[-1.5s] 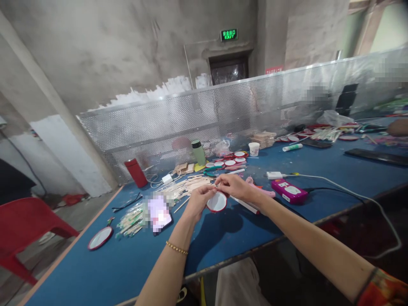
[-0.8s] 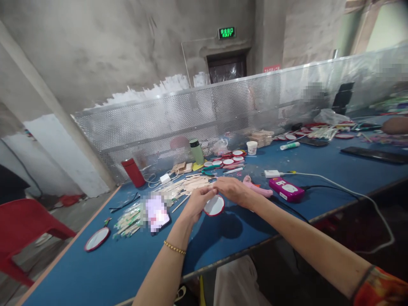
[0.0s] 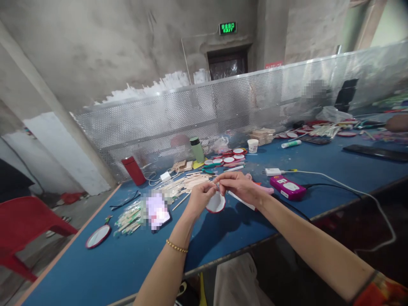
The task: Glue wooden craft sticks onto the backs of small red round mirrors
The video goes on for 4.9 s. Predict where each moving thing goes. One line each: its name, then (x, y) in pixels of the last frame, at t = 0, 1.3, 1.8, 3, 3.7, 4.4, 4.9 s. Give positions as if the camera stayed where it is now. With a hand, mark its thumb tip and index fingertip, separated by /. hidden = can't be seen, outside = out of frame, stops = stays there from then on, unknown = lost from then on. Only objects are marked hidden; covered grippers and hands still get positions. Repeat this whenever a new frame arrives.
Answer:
small red-rimmed round mirror: (216, 202) (219, 191) (221, 193) (215, 186) (218, 188) (216, 192) (213, 193)
left hand: (220, 187)/(218, 191) (219, 188)/(216, 194) (220, 190)/(216, 196) (211, 185)/(210, 190) (215, 186)/(214, 189) (211, 192)/(216, 191) (211, 193)/(212, 193)
right hand: (221, 181)/(217, 182) (218, 193)/(213, 181) (216, 196)/(213, 183) (220, 202)/(218, 194) (222, 202)/(221, 193) (218, 193)/(217, 193) (233, 169)/(232, 172)

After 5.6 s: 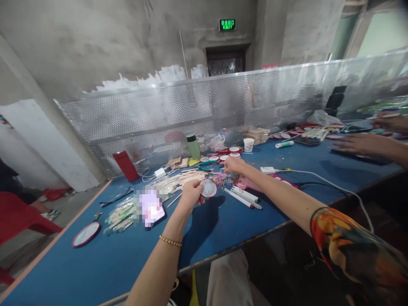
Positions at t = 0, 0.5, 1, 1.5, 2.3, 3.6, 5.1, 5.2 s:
small red-rimmed round mirror: (208, 188) (208, 187) (210, 189) (217, 201) (211, 185) (215, 191) (215, 196) (215, 196)
left hand: (204, 189)/(208, 188) (203, 187)/(207, 187) (209, 184)/(207, 180) (217, 194)/(214, 191) (208, 181)/(211, 179) (211, 190)/(214, 188) (213, 194)/(214, 193) (213, 194)/(214, 193)
right hand: (225, 173)/(226, 172) (218, 164)/(222, 167) (207, 182)/(210, 183) (218, 174)/(220, 178) (220, 186)/(217, 169) (207, 194)/(207, 182) (210, 196)/(208, 185) (210, 196)/(208, 185)

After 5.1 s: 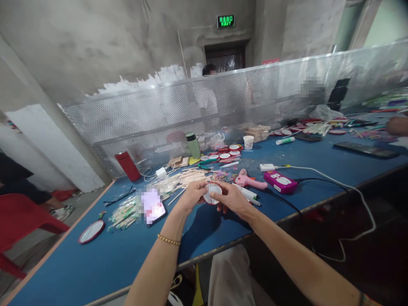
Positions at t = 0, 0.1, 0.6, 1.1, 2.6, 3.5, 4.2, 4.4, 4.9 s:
small red-rimmed round mirror: (213, 194) (213, 194) (213, 195) (212, 188) (208, 184) (209, 186) (209, 191) (206, 186) (206, 185)
left hand: (211, 191)/(212, 191) (211, 191)/(212, 191) (211, 192)/(213, 192) (208, 185)/(212, 183) (206, 181)/(207, 180) (204, 183)/(209, 181) (206, 191)/(211, 188) (203, 188)/(207, 185) (202, 187)/(206, 183)
right hand: (208, 194)/(206, 183) (208, 194)/(206, 183) (209, 194)/(206, 184) (210, 190)/(212, 187) (215, 194)/(213, 188) (212, 192)/(215, 192) (212, 198)/(214, 198) (220, 182)/(218, 182) (229, 173)/(229, 173)

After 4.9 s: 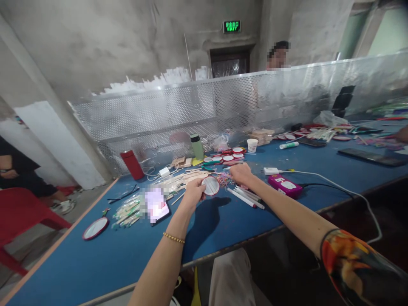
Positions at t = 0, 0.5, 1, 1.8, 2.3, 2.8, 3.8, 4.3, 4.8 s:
small red-rimmed round mirror: (210, 186) (210, 186) (207, 183) (214, 191) (212, 195) (213, 205) (213, 209) (214, 205) (208, 194)
left hand: (206, 188)/(210, 184) (205, 189)/(211, 185) (203, 186)/(205, 184) (213, 189)/(215, 185) (208, 180)/(205, 191) (213, 187)/(216, 186) (220, 191)/(218, 190) (216, 186)/(216, 185) (203, 175)/(203, 176)
right hand: (233, 175)/(232, 176) (235, 171)/(233, 174) (216, 174)/(220, 179) (219, 181)/(217, 184) (215, 185)/(215, 190) (215, 184)/(219, 189) (225, 177)/(228, 179) (221, 182)/(213, 181) (213, 189)/(209, 185)

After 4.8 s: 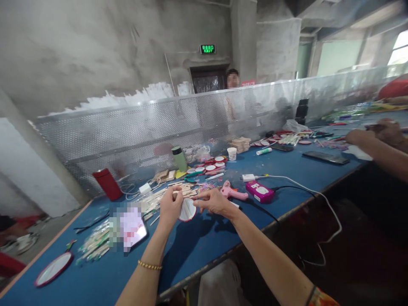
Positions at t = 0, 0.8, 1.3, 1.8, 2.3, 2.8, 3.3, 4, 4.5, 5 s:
small red-rimmed round mirror: (187, 210) (192, 202) (194, 201) (193, 202) (194, 204) (194, 205) (193, 203) (188, 198) stops
left hand: (182, 191)/(182, 191) (184, 188)/(187, 193) (190, 193)/(191, 202) (189, 191)/(189, 202) (192, 193)/(191, 203) (192, 194)/(192, 203) (191, 191)/(190, 202) (182, 190)/(186, 196) stops
right hand: (191, 204)/(189, 200) (194, 197)/(190, 193) (197, 197)/(194, 191) (194, 200)/(192, 192) (194, 203)/(191, 192) (193, 205)/(190, 198) (193, 202)/(194, 206) (191, 194)/(195, 201) (191, 192)/(197, 198) (195, 191)/(196, 198)

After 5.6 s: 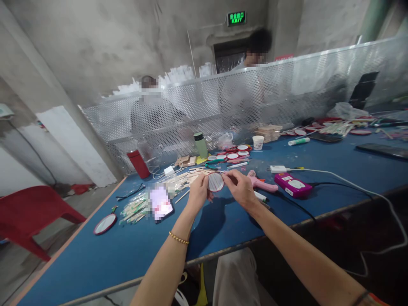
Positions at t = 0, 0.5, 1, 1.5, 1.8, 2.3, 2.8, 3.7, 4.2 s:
left hand: (209, 176)/(212, 182) (216, 186)/(218, 186) (215, 182)/(218, 178) (215, 183)/(219, 180) (217, 183)/(220, 181) (217, 184)/(222, 181) (217, 184)/(223, 181) (211, 181)/(213, 175) (211, 183)/(213, 178)
right hand: (224, 175)/(225, 180) (226, 175)/(224, 176) (223, 178)/(222, 180) (225, 177)/(224, 181) (224, 177)/(223, 181) (227, 178)/(225, 183) (226, 179)/(226, 184) (222, 182)/(220, 185) (221, 186)/(219, 188)

